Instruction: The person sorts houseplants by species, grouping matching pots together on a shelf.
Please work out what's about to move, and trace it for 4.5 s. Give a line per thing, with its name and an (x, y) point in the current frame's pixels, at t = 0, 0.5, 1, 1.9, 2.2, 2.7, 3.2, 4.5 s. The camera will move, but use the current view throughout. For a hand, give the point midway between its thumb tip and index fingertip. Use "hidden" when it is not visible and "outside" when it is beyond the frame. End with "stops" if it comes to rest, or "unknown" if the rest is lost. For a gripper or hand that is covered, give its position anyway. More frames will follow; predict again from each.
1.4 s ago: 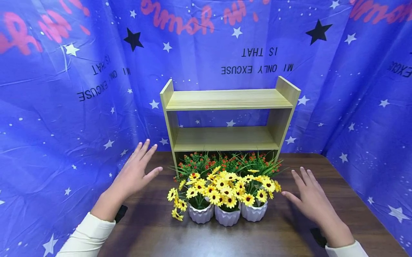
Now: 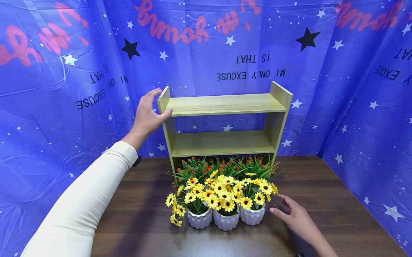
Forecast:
yellow daisies in white ribbed pot: (253, 205) (253, 205) (253, 205) (253, 201) (254, 199) (260, 189) (267, 172) (274, 104)
right hand: (275, 202) (265, 209) (259, 211) (256, 203) (258, 201) (265, 192) (272, 175) (280, 108)

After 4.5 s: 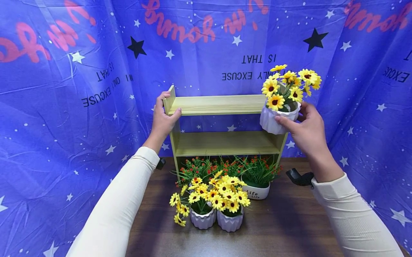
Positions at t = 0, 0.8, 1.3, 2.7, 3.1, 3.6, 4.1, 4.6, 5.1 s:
yellow daisies in white ribbed pot: (282, 105) (281, 97) (278, 91) (267, 83) stops
right hand: (288, 109) (287, 101) (285, 94) (273, 87) (275, 86) (285, 106) (276, 155) (256, 197) (240, 210)

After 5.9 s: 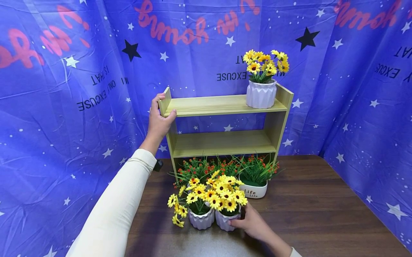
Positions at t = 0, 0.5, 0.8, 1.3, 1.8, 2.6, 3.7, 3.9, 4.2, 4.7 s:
yellow daisies in white ribbed pot: (227, 206) (228, 206) (230, 206) (231, 204) (235, 194) (249, 165) (256, 97) (253, 87) (245, 90) (241, 89)
right hand: (231, 211) (232, 212) (235, 212) (236, 210) (240, 201) (254, 175) (257, 112) (255, 103) (249, 102) (247, 99)

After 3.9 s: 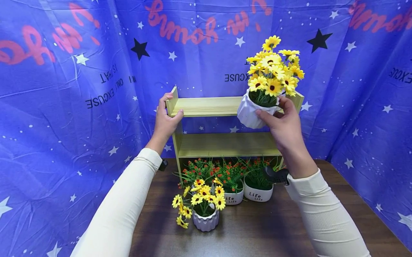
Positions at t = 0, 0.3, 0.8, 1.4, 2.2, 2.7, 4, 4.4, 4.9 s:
yellow daisies in white ribbed pot: (264, 89) (255, 91) (251, 90) (248, 87) (236, 82) stops
right hand: (265, 105) (259, 104) (257, 101) (252, 96) (242, 91) (241, 90) (253, 114) (258, 153) (250, 184)

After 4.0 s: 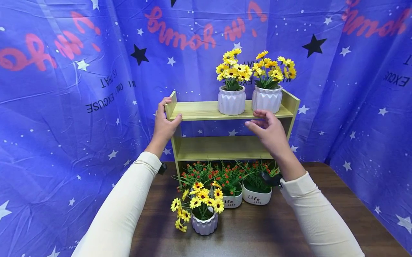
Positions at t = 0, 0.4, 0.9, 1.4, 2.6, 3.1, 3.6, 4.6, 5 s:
right hand: (250, 117) (255, 155) (248, 186) (236, 205) (212, 213) (208, 215) stops

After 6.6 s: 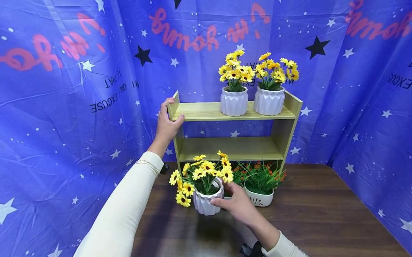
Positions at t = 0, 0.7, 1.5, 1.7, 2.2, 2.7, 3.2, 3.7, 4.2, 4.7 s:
yellow daisies in white ribbed pot: (206, 186) (209, 138) (209, 104) (209, 103) (203, 98) (198, 96) (195, 92) stops
right hand: (214, 191) (216, 143) (217, 108) (215, 107) (208, 105) (203, 103) (200, 99) (204, 96) (239, 113) (283, 162)

